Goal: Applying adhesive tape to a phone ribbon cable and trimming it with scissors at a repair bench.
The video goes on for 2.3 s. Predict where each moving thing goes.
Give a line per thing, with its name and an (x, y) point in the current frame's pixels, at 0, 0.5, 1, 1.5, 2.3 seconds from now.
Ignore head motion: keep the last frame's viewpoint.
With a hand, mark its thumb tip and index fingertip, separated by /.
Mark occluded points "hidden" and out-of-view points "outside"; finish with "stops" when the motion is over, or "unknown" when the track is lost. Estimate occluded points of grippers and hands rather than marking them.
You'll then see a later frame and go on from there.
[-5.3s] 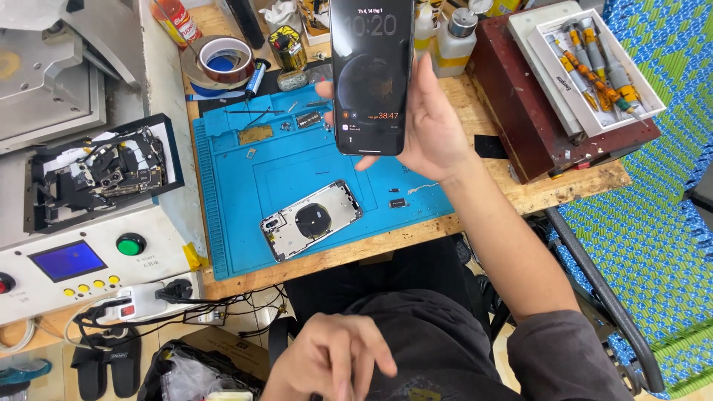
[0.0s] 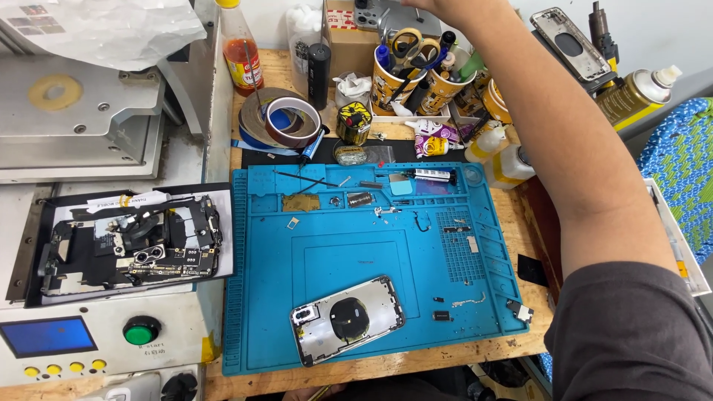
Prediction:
thin tan tape roll: hidden (318, 394) outside outside outside
amber tape roll with white core: (292, 120) (292, 120) (292, 120) (292, 120) outside

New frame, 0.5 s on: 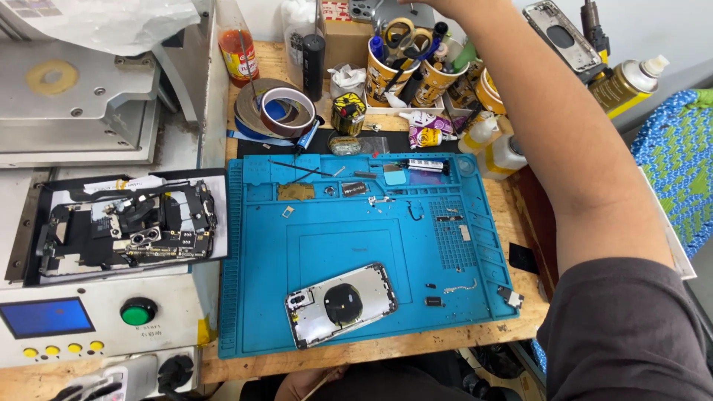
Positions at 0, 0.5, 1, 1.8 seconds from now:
thin tan tape roll: (316, 385) outside outside outside
amber tape roll with white core: (286, 111) (286, 111) (286, 111) (318, 396)
left hand: (343, 356)/(349, 357) outside outside outside

